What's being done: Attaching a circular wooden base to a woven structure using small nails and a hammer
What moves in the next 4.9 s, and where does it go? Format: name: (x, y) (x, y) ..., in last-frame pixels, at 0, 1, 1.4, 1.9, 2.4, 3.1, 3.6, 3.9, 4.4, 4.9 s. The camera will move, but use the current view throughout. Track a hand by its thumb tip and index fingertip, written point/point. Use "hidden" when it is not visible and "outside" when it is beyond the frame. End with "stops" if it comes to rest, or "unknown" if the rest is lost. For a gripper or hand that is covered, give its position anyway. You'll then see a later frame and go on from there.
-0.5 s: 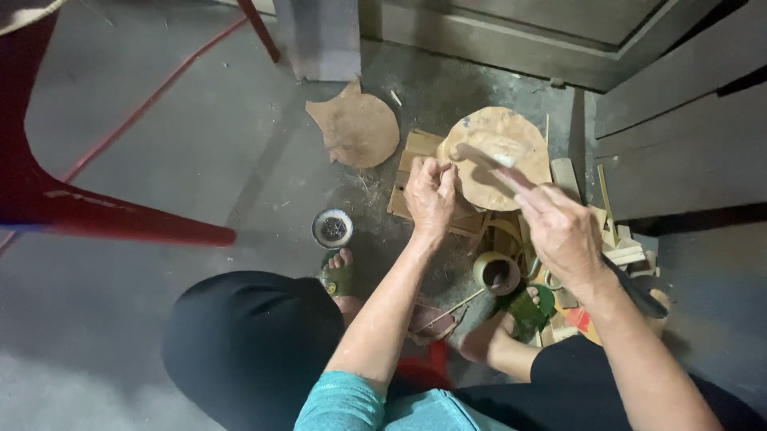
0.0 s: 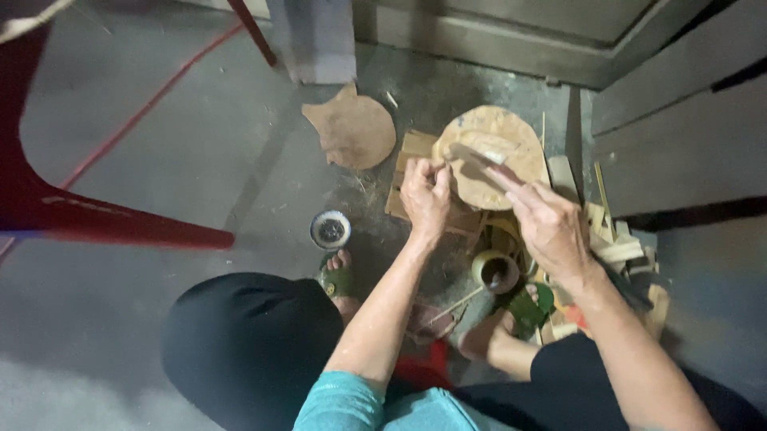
claw hammer with wooden handle: (487, 166) (487, 169) (490, 165) (492, 167) (492, 164) (498, 165) (505, 167) (502, 166) (503, 162) (503, 148)
left hand: (446, 169)/(442, 169) (462, 175)/(431, 146) (464, 176)/(434, 147) (463, 176)/(434, 145) (462, 178)/(434, 148) (444, 166)/(446, 147) (448, 159)/(453, 150) (450, 159)/(454, 151) (452, 162)/(452, 159) (446, 163)/(448, 159)
right hand: (510, 195)/(494, 181) (513, 198)/(498, 179) (514, 196)/(497, 176) (521, 200)/(501, 188) (519, 198)/(509, 190) (526, 199)/(515, 171) (523, 202)/(516, 170) (522, 201)/(513, 170) (522, 198)/(515, 166) (527, 198)/(524, 159)

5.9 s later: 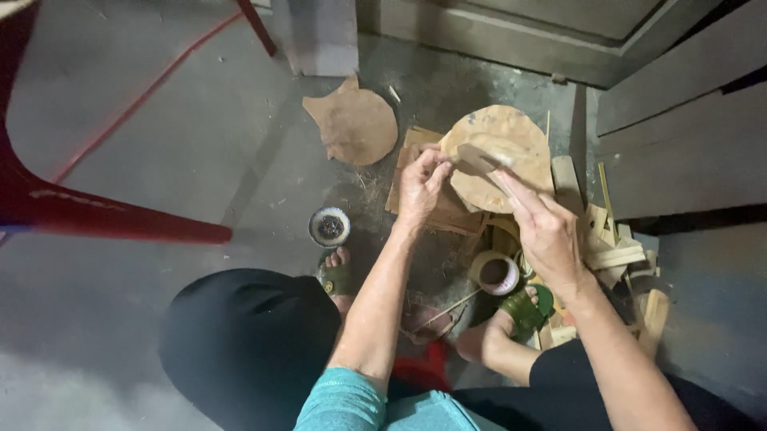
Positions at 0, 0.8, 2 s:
claw hammer with wooden handle: (489, 165) (507, 152) (496, 152)
left hand: (450, 164)/(451, 160) (453, 158)/(454, 155) (465, 171)/(435, 137)
right hand: (511, 202)/(501, 175) (531, 191)/(521, 161) (521, 196)/(513, 158)

